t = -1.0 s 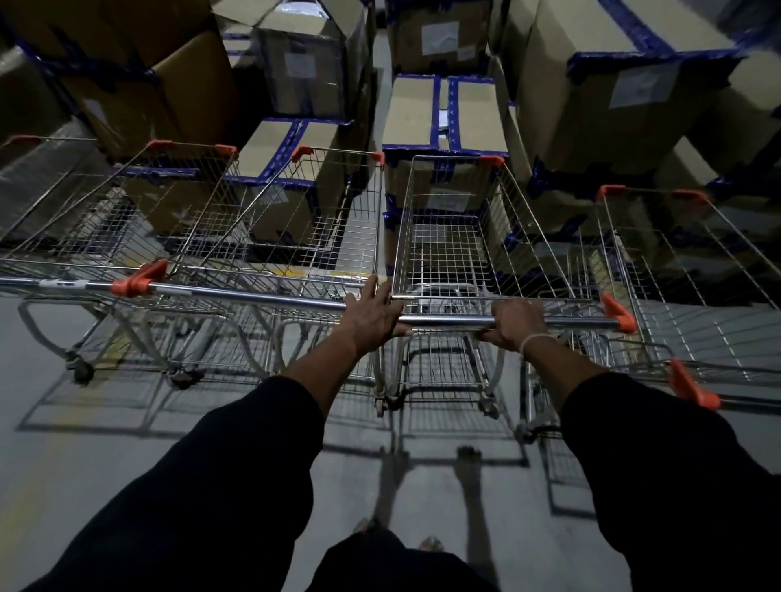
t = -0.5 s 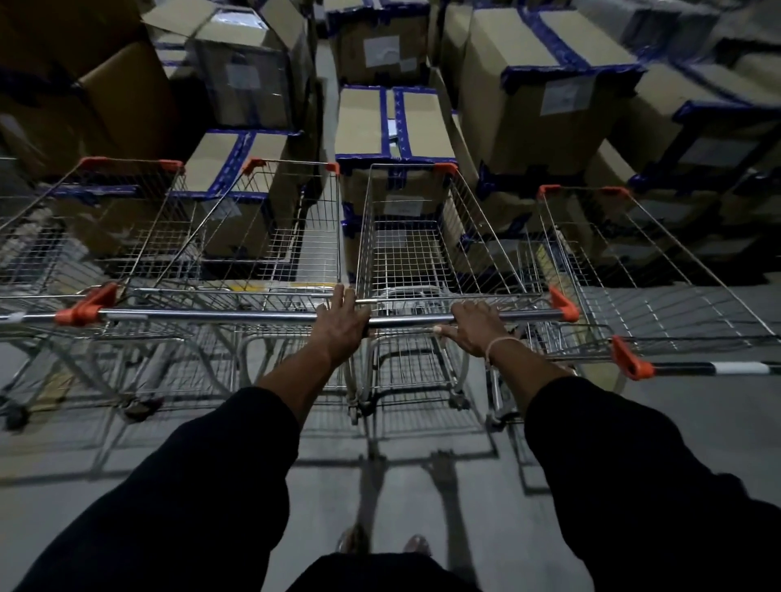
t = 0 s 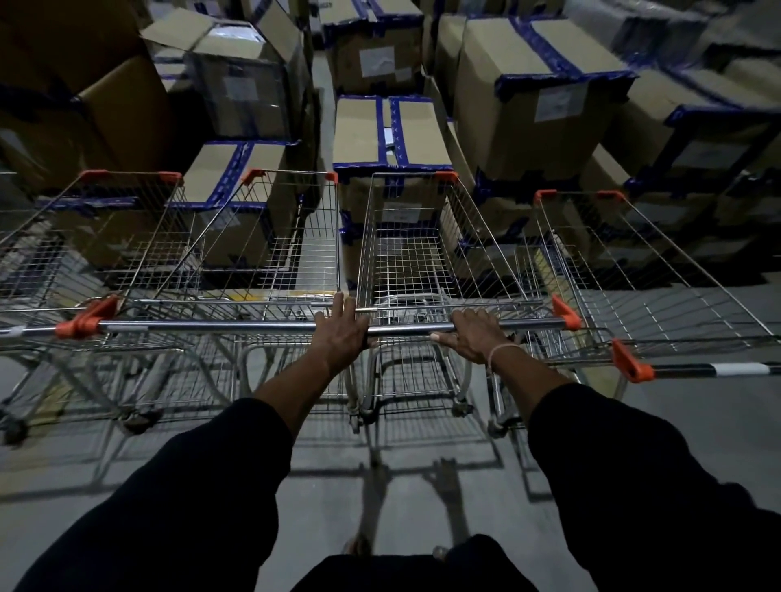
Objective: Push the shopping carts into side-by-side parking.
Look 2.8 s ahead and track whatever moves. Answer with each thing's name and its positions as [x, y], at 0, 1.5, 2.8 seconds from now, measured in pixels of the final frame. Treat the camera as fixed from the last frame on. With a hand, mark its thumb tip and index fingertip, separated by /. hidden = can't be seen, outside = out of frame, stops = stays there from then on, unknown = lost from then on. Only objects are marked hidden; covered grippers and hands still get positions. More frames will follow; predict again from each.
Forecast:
wire shopping cart with orange corners: [427, 272] [512, 272] [512, 272]
wire shopping cart with white-labeled handle: [625, 297] [756, 290] [709, 263]
left hand: [374, 341]/[357, 321] [679, 369]/[646, 345] [619, 327]/[597, 304]
right hand: [434, 333]/[455, 324] [689, 369]/[709, 361] [639, 329]/[651, 314]

